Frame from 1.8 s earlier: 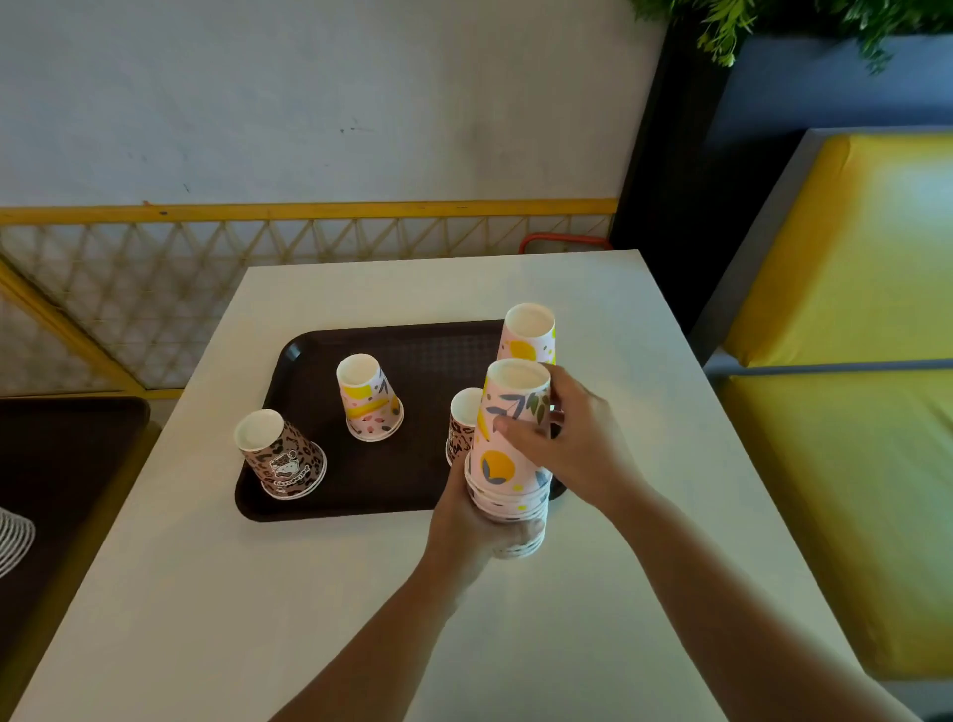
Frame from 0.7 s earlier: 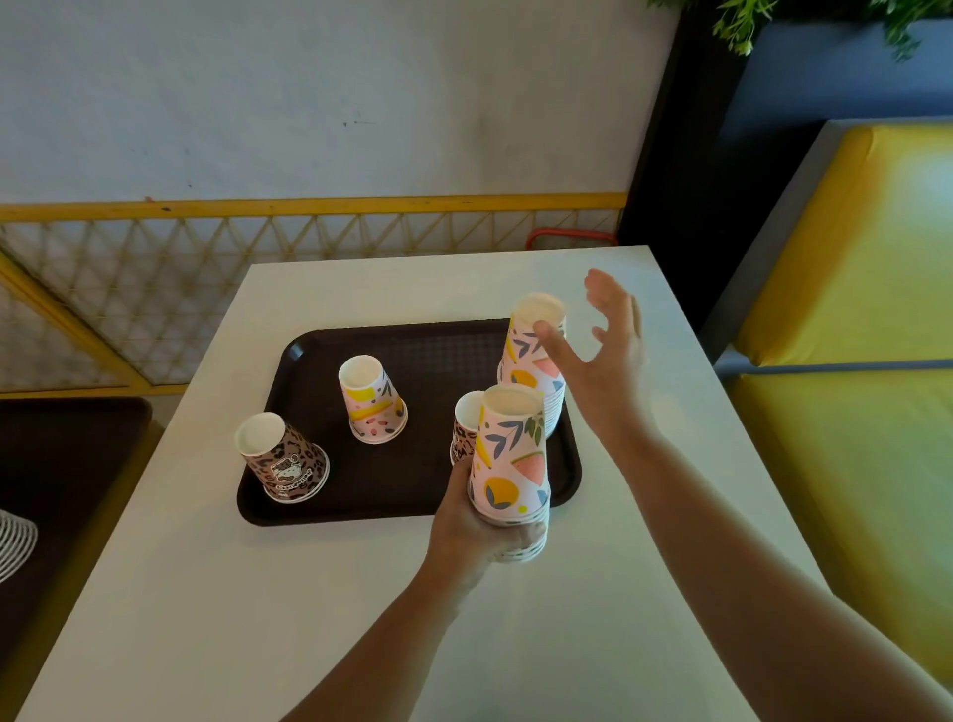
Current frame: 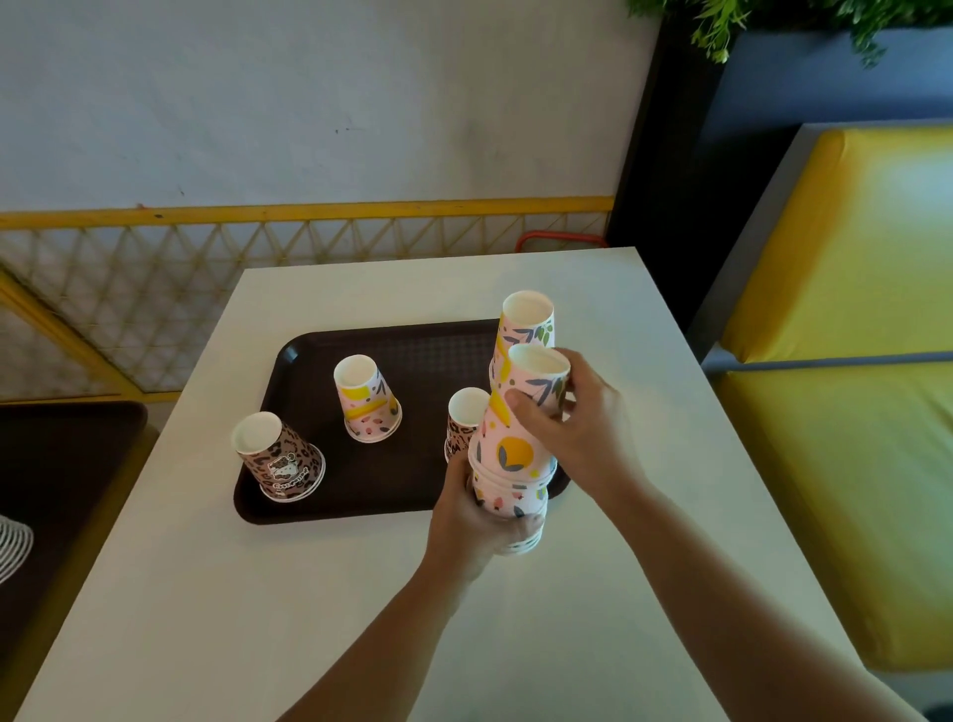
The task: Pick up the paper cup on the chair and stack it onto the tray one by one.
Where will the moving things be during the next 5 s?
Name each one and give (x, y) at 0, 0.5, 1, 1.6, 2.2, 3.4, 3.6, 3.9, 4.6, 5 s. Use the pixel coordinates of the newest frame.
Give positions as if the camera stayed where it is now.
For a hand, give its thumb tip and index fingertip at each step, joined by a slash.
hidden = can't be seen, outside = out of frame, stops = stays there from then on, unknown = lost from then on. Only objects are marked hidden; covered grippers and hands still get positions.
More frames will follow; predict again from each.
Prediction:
stack of pink fruit-print paper cups: (509, 503) (504, 470) (500, 460) (510, 493) (506, 459) (505, 487) (507, 482) (505, 466) (477, 341) (535, 164)
pink fruit-print paper cup: (521, 411) (549, 255) (524, 332) (524, 332) (524, 332) hidden hidden hidden hidden hidden
pink paper cup with yellow stripes: hidden (502, 447) (499, 437) (512, 429) (558, 232) (526, 314) (526, 314) hidden hidden hidden
pink kiwi-print paper cup: hidden hidden hidden hidden (506, 445) (506, 423) (510, 406) (518, 354) (529, 304) (529, 304)
left hand: (546, 527)/(499, 454) (539, 521)/(494, 460) (536, 505)/(491, 443) (555, 517)/(497, 434) (535, 518)/(488, 449) (550, 506)/(494, 434) (545, 500)/(497, 434) (541, 503)/(501, 445) (520, 410)/(462, 349) (534, 243)/(480, 174)
right hand: (506, 391)/(529, 353) (534, 243)/(579, 203) (513, 330)/(569, 274) (489, 417)/(513, 368) (542, 218)/(597, 173) (477, 417)/(509, 361) (479, 401)/(510, 350) (492, 345)/(522, 307) (525, 244)/(577, 191) (511, 165)/(574, 111)

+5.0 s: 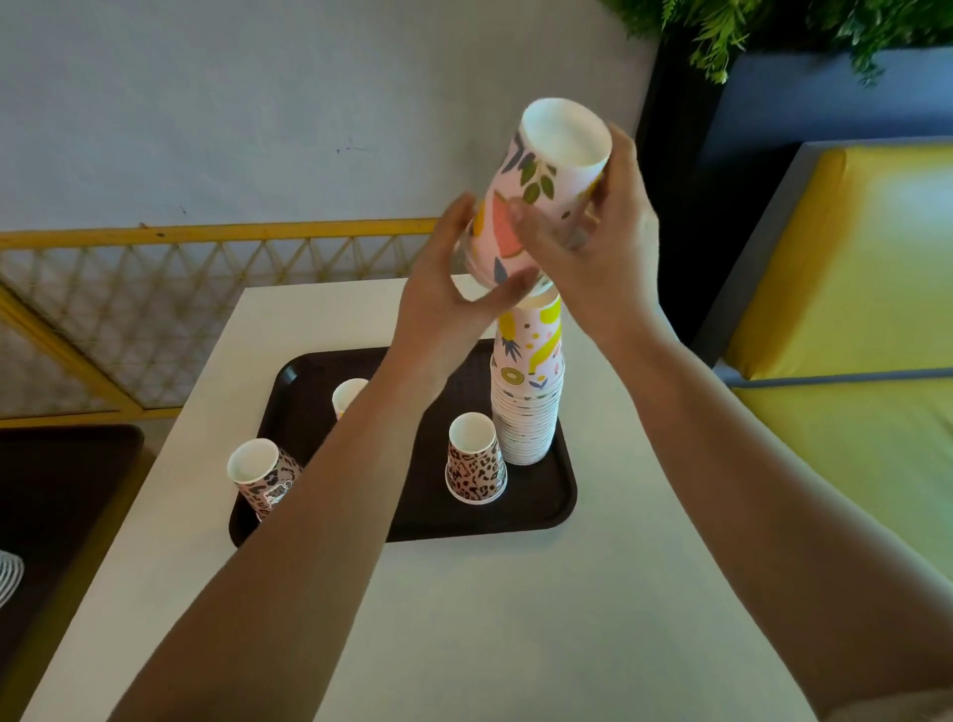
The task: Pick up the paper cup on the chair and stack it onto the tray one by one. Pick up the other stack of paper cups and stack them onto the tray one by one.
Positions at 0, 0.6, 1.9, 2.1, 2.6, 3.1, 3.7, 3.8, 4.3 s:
stack of pink fruit-print paper cups: (536, 197) (528, 316) (361, 349) stops
stack of leopard-print paper cups: (9, 575) (9, 575) (9, 575) (9, 575) (9, 575) outside outside outside outside
left hand: (535, 273)/(480, 202) (491, 309)/(510, 312) (109, 460)/(7, 409) (20, 511)/outside outside outside outside outside (10, 589)/outside
right hand: (511, 196)/(575, 140) (495, 318)/(539, 277) (145, 450)/(161, 347) (73, 490)/(82, 385) outside outside outside outside outside

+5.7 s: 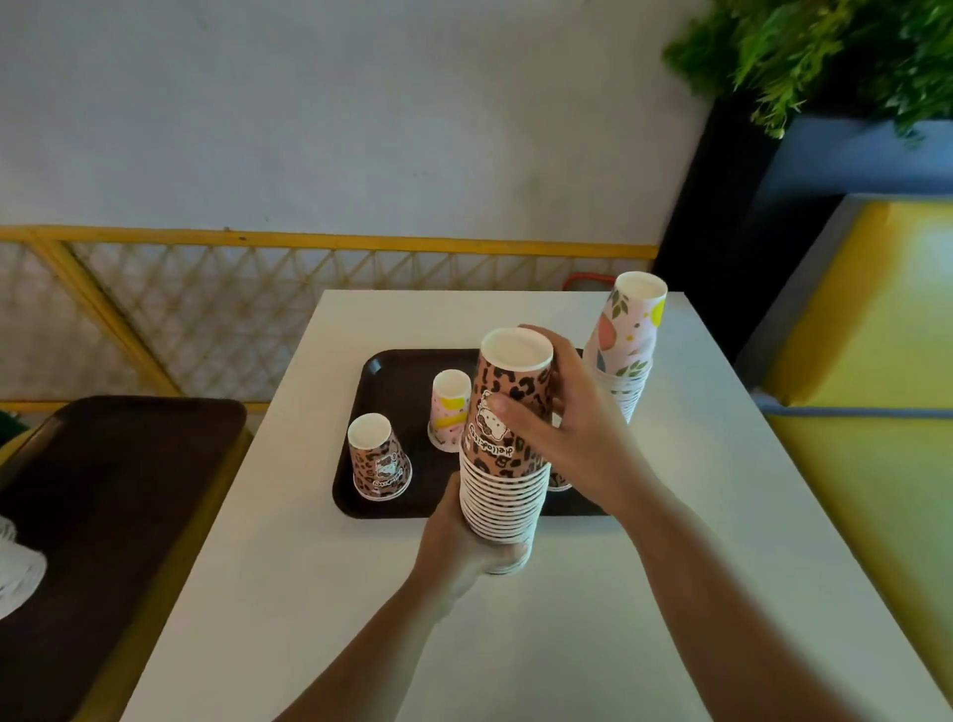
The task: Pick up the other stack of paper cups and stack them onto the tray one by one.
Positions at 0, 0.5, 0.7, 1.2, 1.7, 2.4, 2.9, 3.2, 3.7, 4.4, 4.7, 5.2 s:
stack of leopard-print paper cups: (506, 454) (522, 457) (522, 456) (518, 497) (519, 492) (495, 460) (503, 463) (505, 491) (501, 474) (510, 470) (512, 498) (509, 476)
leopard-print paper cup: (509, 399) (531, 398) (530, 397) (530, 380) (555, 351) (574, 390) (554, 434) (554, 434) (554, 434) hidden hidden hidden
leopard-print paper cup: hidden hidden hidden hidden hidden (497, 415) (506, 418) (511, 409) (609, 319) (562, 426) stops
leopard-print paper cup: hidden hidden hidden hidden hidden hidden hidden hidden (504, 436) (514, 429) (523, 418) (608, 317)
left hand: (539, 551)/(492, 472) (541, 549)/(501, 472) (539, 547)/(501, 471) (536, 550)/(501, 473) (538, 549)/(501, 473) (523, 540)/(484, 472) (525, 552)/(486, 474) (531, 556)/(493, 479) (527, 554)/(484, 478) (536, 550)/(494, 475) stops
right hand: (481, 399)/(510, 328) (508, 388)/(535, 336) (510, 385)/(537, 324) (527, 363)/(545, 321) (564, 319)/(580, 287) (564, 373)/(605, 346) (544, 372)/(553, 344) (492, 396)/(518, 347) (627, 296)/(655, 273) (516, 400)/(540, 350) (502, 421)/(528, 369) (606, 302)/(633, 288)

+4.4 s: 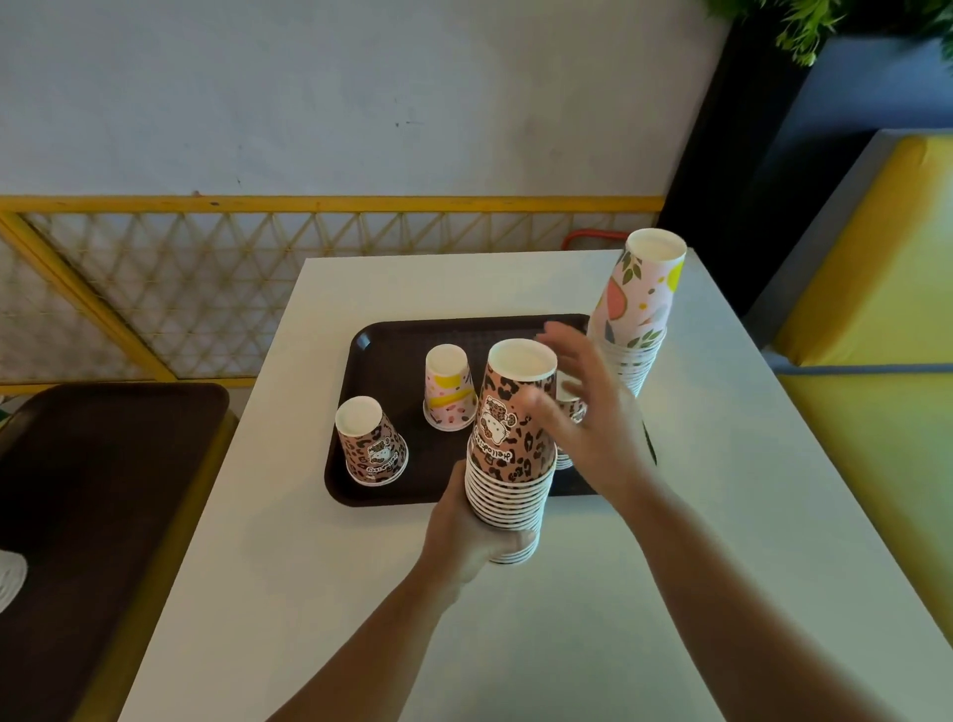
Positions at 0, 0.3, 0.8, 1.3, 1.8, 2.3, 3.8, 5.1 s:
stack of leopard-print paper cups: (512, 451) (515, 481) (511, 459) (515, 452) (518, 491) (512, 466) (513, 469) (512, 476)
leopard-print paper cup: (515, 409) (526, 405) (625, 287) (570, 396) (570, 396) (570, 396) hidden hidden
leopard-print paper cup: hidden hidden (514, 423) (517, 415) (531, 407) (618, 285) (567, 397) hidden
leopard-print paper cup: hidden hidden hidden hidden hidden (514, 435) (606, 287) (582, 415)
leopard-print paper cup: hidden hidden hidden hidden hidden hidden (514, 442) (560, 349)
right hand: (518, 386)/(543, 325) (502, 411)/(530, 348) (623, 270)/(651, 249) (564, 345)/(619, 299) (516, 399)/(541, 345) (622, 261)/(659, 229) (620, 259)/(652, 232) (583, 318)/(592, 282)

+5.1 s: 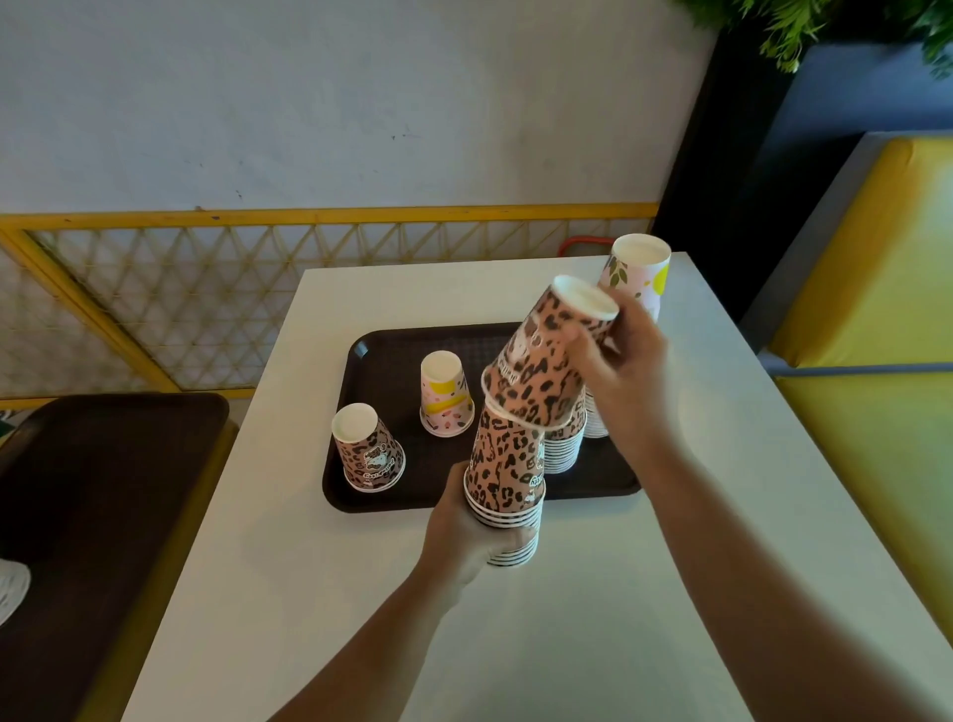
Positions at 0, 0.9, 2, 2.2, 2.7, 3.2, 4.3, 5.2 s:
stack of leopard-print paper cups: (505, 479) (503, 466) (499, 464) (502, 462) (509, 511) (503, 470) (507, 493) (501, 457)
leopard-print paper cup: (546, 353) (560, 374) hidden hidden hidden hidden hidden hidden
leopard-print paper cup: hidden (502, 430) (555, 378) (555, 378) (555, 378) (555, 378) hidden hidden
leopard-print paper cup: hidden hidden (500, 440) (503, 437) (514, 421) (593, 273) hidden hidden
leopard-print paper cup: hidden hidden hidden hidden hidden (505, 449) (534, 379) (555, 357)
left hand: (543, 542)/(497, 465) (532, 526)/(492, 456) (532, 524)/(488, 452) (540, 522)/(493, 450) (539, 533)/(491, 451) (536, 524)/(487, 450) (537, 531)/(487, 447) (530, 515)/(485, 440)
right hand: (566, 322)/(577, 286) (488, 430)/(518, 373) (538, 359)/(598, 296) (490, 432)/(533, 365) (503, 423)/(523, 377) (573, 278)/(621, 238) (518, 371)/(548, 329) (517, 382)/(565, 325)

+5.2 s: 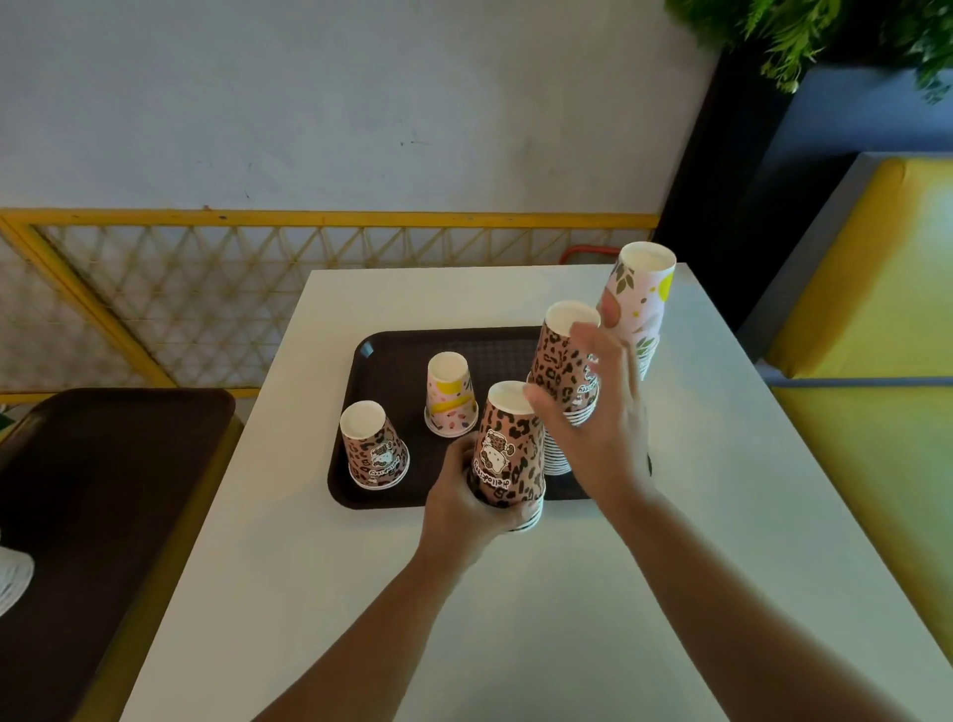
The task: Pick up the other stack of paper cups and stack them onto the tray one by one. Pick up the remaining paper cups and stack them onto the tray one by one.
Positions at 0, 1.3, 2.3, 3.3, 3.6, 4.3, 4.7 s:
stack of leopard-print paper cups: (509, 454) (515, 446) (581, 324) (574, 354) (574, 354) hidden hidden
leopard-print paper cup: (509, 442) (573, 325) hidden hidden hidden hidden hidden
left hand: (535, 513)/(491, 439) (544, 510)/(497, 429) (537, 312)/(544, 310) (433, 401)/(429, 381) (304, 430)/(297, 405) outside outside
right hand: (528, 380)/(574, 326) (560, 314)/(612, 252) (539, 333)/(594, 284) (512, 337)/(568, 277) (360, 384)/(376, 316) outside outside

